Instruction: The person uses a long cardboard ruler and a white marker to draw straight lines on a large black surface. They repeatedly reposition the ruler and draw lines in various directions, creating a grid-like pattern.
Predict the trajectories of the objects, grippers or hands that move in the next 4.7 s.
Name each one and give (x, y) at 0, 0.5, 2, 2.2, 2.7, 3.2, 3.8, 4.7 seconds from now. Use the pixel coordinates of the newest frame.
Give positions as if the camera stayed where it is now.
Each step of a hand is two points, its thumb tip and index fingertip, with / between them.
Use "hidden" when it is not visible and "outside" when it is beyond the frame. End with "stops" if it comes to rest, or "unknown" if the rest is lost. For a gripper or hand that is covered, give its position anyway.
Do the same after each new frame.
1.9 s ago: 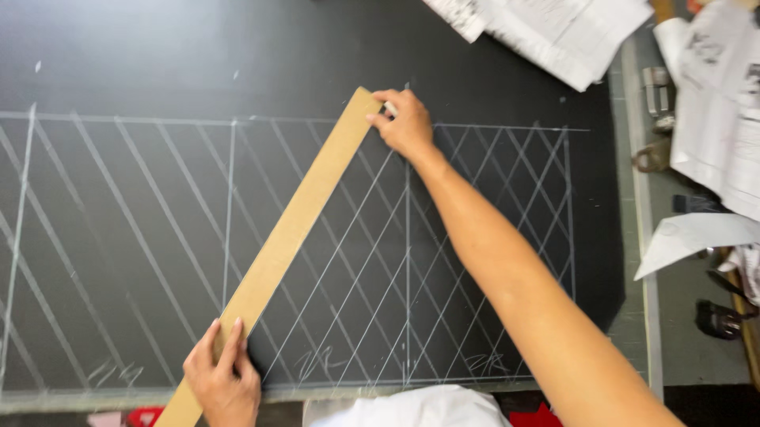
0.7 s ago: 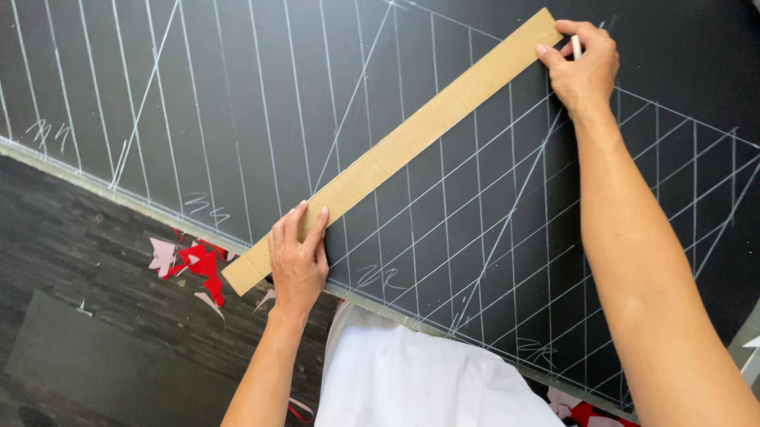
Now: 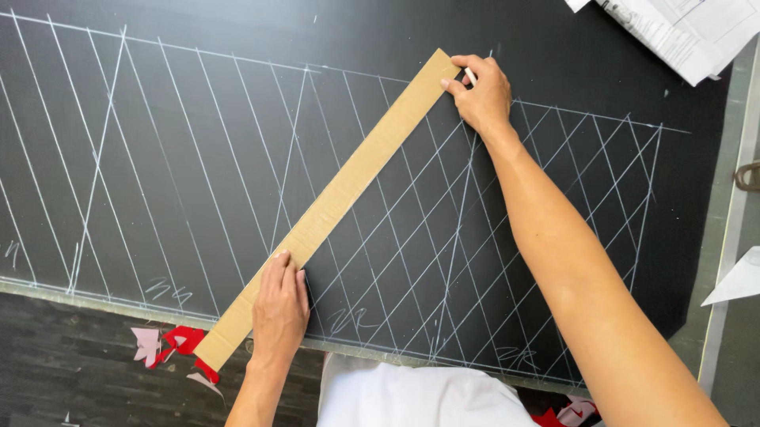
long cardboard ruler: (329, 209) (328, 195) (344, 207) (345, 202) (341, 215) (336, 219) (320, 226) (324, 193)
white marker pencil: (470, 76) (471, 72) (249, 248) (255, 248) (285, 230) (441, 87) (361, 119) (425, 63)
left hand: (303, 272)/(292, 253) (336, 244)/(310, 215) (381, 252)/(340, 225) (382, 250)/(344, 226) (381, 254)/(345, 217) (380, 255)/(347, 211) (367, 251)/(342, 212) (288, 253)/(276, 235)
right hand: (445, 84)/(455, 63) (445, 76)/(457, 55) (247, 241)/(254, 240) (257, 238)/(257, 237) (290, 221)/(287, 216) (446, 76)/(444, 76) (380, 126)/(364, 114) (426, 111)/(420, 81)

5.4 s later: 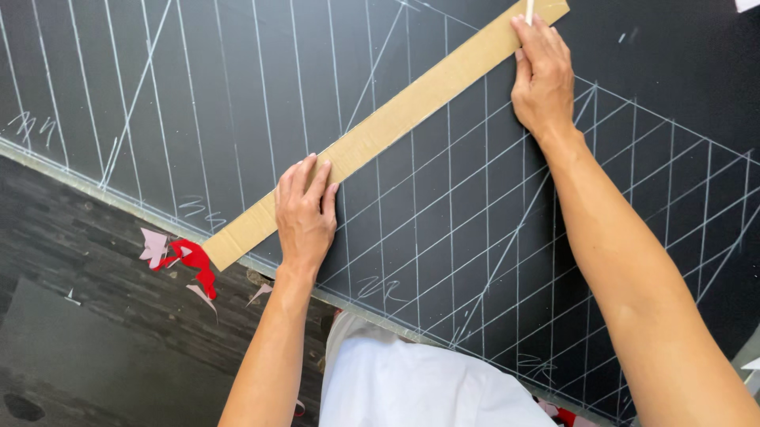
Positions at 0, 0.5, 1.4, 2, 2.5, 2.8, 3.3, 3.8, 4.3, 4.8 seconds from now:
long cardboard ruler: (384, 127) (386, 126) (361, 136) (365, 130) (363, 141) (377, 126) (379, 127) (378, 130) (376, 148) (363, 143)
white marker pencil: (530, 9) (527, 11) outside outside (485, 30) (354, 93) (347, 100) (503, 12) (522, 21) (505, 25)
left hand: (332, 184)/(326, 162) (333, 184)/(327, 162) (352, 169)/(346, 155) (416, 148)/(388, 124) (431, 165)/(405, 120) (438, 163)/(410, 116) (442, 164)/(416, 118) (443, 169)/(418, 117) (366, 186)/(359, 153) (330, 186)/(325, 165)
right hand: (521, 52)/(517, 20) (518, 52)/(514, 18) (508, 52)/(510, 17) (505, 49)/(506, 16) (484, 33)/(477, 20) (358, 83)/(356, 85) (353, 87)/(352, 89) outside/(503, 1) (513, 67)/(513, 43) (492, 83)/(497, 51)

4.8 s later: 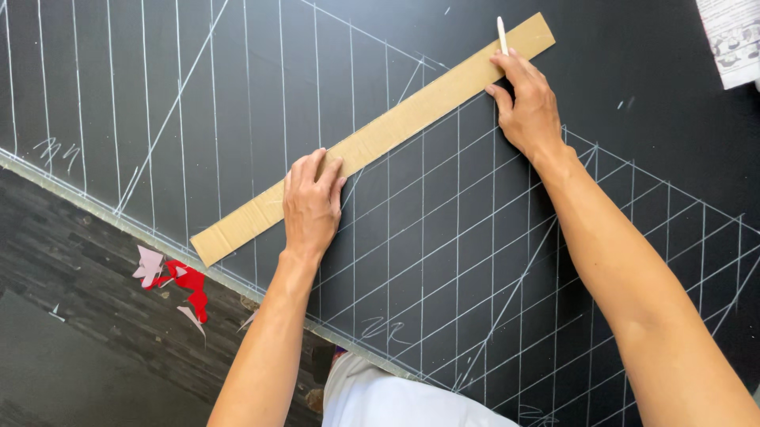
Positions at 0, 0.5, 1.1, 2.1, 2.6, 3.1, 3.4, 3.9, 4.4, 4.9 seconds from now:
long cardboard ruler: (373, 140) (378, 137) (375, 139) (371, 139) (377, 134) (380, 134) (384, 129) (363, 130) (366, 127) (297, 142)
white marker pencil: (502, 37) (503, 40) (500, 42) (501, 47) (412, 82) (422, 73) (467, 46) (459, 167) (537, 238) (527, 209)
left hand: (341, 179)/(337, 159) (342, 177)/(340, 158) (338, 180)/(345, 158) (407, 160)/(382, 131) (410, 162)/(387, 140) (413, 161)/(391, 137) (416, 155)/(394, 131) (398, 145)/(391, 116) (369, 138)/(381, 112) (298, 167)/(306, 136)
right hand: (491, 89)/(495, 60) (490, 89)/(494, 63) (487, 88)/(491, 62) (494, 80)/(496, 53) (417, 65)/(414, 75) (425, 46)/(430, 52) (453, 29)/(468, 28) (478, 166)/(461, 165) (550, 243)/(541, 231) (539, 183)/(519, 180)

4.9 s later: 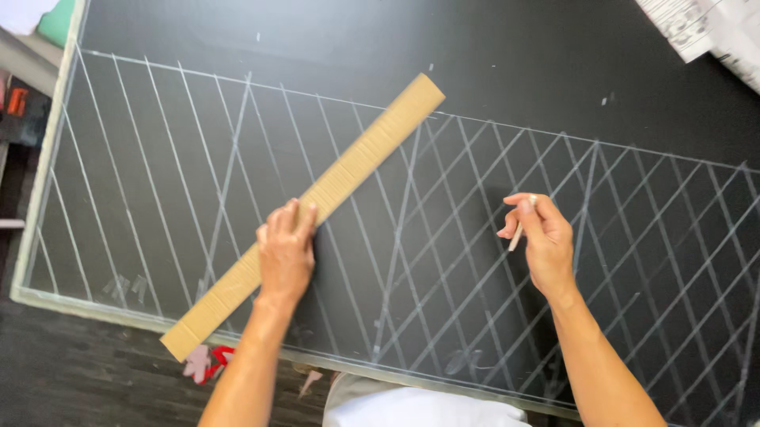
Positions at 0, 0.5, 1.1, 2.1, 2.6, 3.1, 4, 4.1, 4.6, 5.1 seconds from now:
long cardboard ruler: (306, 213) (383, 233) (390, 233) (472, 255) (467, 257) (482, 239) (473, 245) (489, 237) (483, 245) (474, 258)
white marker pencil: (520, 228) (446, 202) (461, 217) (407, 362) (405, 360) (401, 362) (395, 356) (404, 350) (433, 364) (479, 352)
left hand: (311, 234)/(312, 207) (374, 261)/(371, 236) (380, 254)/(380, 235) (459, 248)/(525, 192) (457, 248)/(519, 190) (445, 257)/(513, 199) (442, 257)/(501, 201) (443, 262)/(495, 206) (440, 268)/(484, 216) (445, 265)/(491, 212)
right hand: (523, 202)/(506, 203) (445, 202)/(445, 178) (460, 222)/(464, 203) (379, 361)/(422, 336) (378, 359)/(421, 334) (375, 363)/(418, 336) (373, 353)/(417, 332) (376, 352)/(420, 331) (425, 357)/(436, 347) (479, 350)/(480, 336)

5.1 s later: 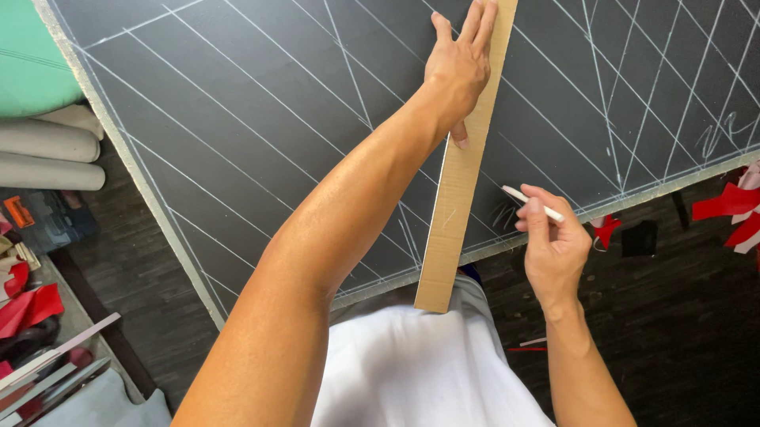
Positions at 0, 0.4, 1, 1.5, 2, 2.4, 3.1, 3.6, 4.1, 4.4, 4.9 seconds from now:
long cardboard ruler: (473, 121) (470, 108) (473, 99) (471, 106) (471, 102) (494, 60) (496, 78) (487, 84) (442, 98) (442, 111) (412, 131)
white marker pencil: (533, 204) (515, 147) outside outside (468, 276) (456, 157) (457, 199) (548, 163) (409, 60) (397, 117) (383, 102)
left hand: (448, 148)/(462, 61) (443, 154)/(480, 32) (446, 160)/(473, 59) (446, 156)/(473, 61) (446, 144)/(470, 53) (466, 127)/(496, 22) (467, 128)/(496, 38) (473, 109)/(498, 37) (425, 140)/(454, 92) (424, 148)/(435, 119) (382, 167)/(413, 102)
right hand: (533, 202)/(525, 188) (515, 157)/(520, 134) outside outside (494, 220)/(491, 197) (456, 187)/(460, 156) (450, 207)/(455, 183) (544, 185)/(542, 161) (417, 53)/(409, 53) (404, 102)/(396, 108) (391, 84)/(384, 90)

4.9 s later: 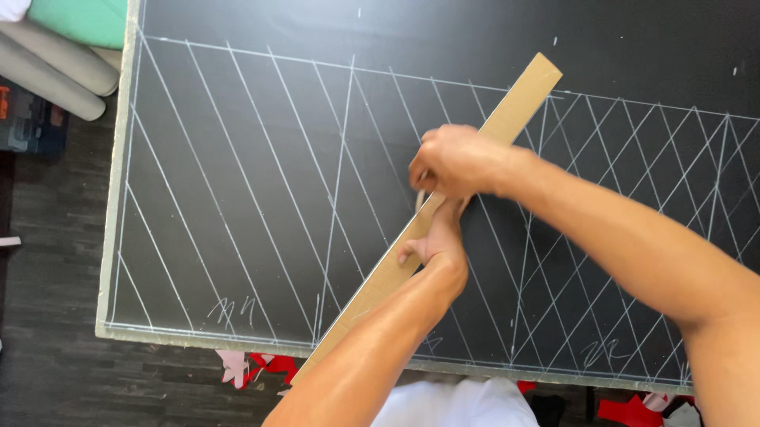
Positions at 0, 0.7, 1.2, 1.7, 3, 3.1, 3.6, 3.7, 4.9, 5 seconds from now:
long cardboard ruler: (430, 223) (412, 205) (438, 189) (500, 203) (547, 229) (547, 227) (546, 230) (545, 230) (556, 226) (559, 224)
white marker pencil: (422, 193) (488, 193) (536, 194) (553, 319) hidden hidden hidden hidden hidden hidden
left hand: (394, 241)/(439, 200) (384, 238)/(421, 191) (395, 251)/(443, 185) (465, 243)/(521, 174) (506, 262)/(571, 185) (505, 262)/(570, 184) (505, 262)/(573, 185) (505, 262)/(573, 185) (512, 259)/(575, 183) (513, 259)/(573, 184)
right hand: (435, 184)/(427, 185) (492, 78)/(483, 66) (538, 207)/(541, 188) (542, 314)/(530, 302) (437, 347)/(491, 335) (436, 347)/(490, 334) (432, 345)/(489, 332) (432, 346)/(489, 333) (441, 345)/(500, 337) (444, 347)/(501, 339)

